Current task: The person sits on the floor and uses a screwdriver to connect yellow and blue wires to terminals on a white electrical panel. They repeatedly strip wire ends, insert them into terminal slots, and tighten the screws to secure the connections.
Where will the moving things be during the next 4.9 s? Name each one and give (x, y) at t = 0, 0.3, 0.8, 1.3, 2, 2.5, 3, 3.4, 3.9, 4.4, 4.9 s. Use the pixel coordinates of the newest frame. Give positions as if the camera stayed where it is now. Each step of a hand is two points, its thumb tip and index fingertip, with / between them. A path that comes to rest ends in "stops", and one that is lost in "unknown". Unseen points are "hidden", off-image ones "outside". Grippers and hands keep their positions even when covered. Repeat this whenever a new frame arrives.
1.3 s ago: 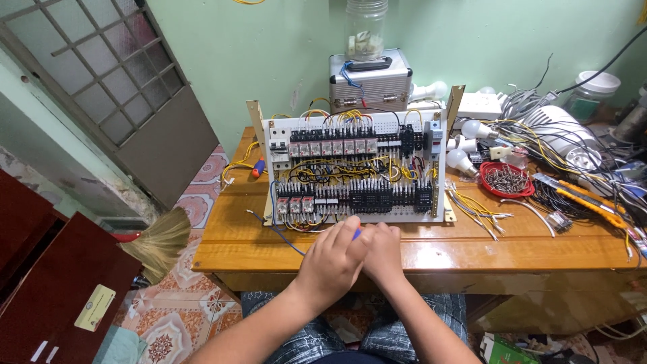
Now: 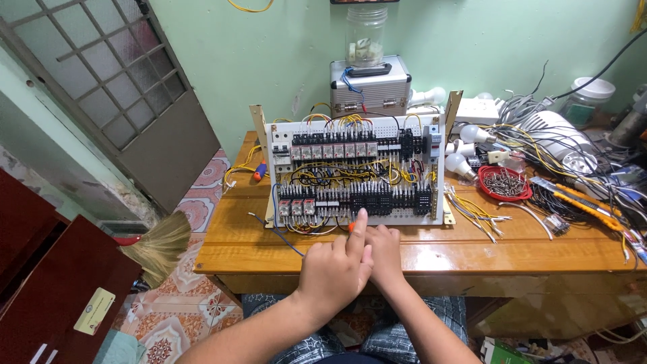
orange and blue screwdriver: (353, 229) (349, 225) (302, 287) (309, 297) (323, 305) (321, 296) (329, 311) (326, 317) (331, 331) (325, 297) (315, 309)
short yellow wire with white ends: hidden (356, 234) (359, 237) (351, 240) (363, 292) (367, 289) (354, 316) (376, 325) (369, 304) hidden hidden
left hand: (371, 250)/(363, 213) (350, 234)/(349, 211) (305, 263)/(312, 261) (318, 273)/(324, 273) (342, 281)/(353, 277) (345, 287)/(341, 289) (351, 300)/(342, 306) (342, 299)/(331, 303) (358, 318)/(351, 321) (349, 290)/(346, 277) (329, 278)/(330, 267)
right hand: (351, 238)/(352, 242) (352, 242)/(361, 252) (354, 247)/(359, 257) (348, 250)/(358, 257) (356, 304)/(368, 308) (360, 300)/(361, 308) (356, 315)/(362, 313) (371, 322)/(365, 312) (377, 305)/(373, 297) (408, 286)/(409, 294) (471, 207)/(469, 222)

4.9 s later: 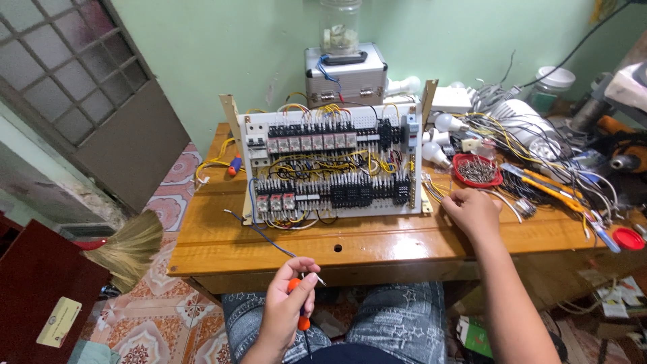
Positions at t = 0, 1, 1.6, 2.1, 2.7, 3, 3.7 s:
orange and blue screwdriver: (300, 308) (320, 308) (312, 310) (317, 320) (316, 297) stops
yellow wire with white sleeve: hidden (344, 292) (344, 293) (343, 301) (435, 232) (469, 207) (445, 203)
left hand: (313, 276)/(313, 265) (346, 297)/(343, 285) (335, 294)/(338, 296) (329, 286)/(334, 294) (339, 289)/(342, 279) (335, 289)/(338, 280) (306, 271)/(309, 261)
right hand: (448, 197)/(447, 211) (352, 294)/(346, 272) (362, 298)/(352, 289) (366, 309)/(355, 302) (394, 269)/(389, 264) (458, 196)/(455, 190) (441, 197)/(440, 194)

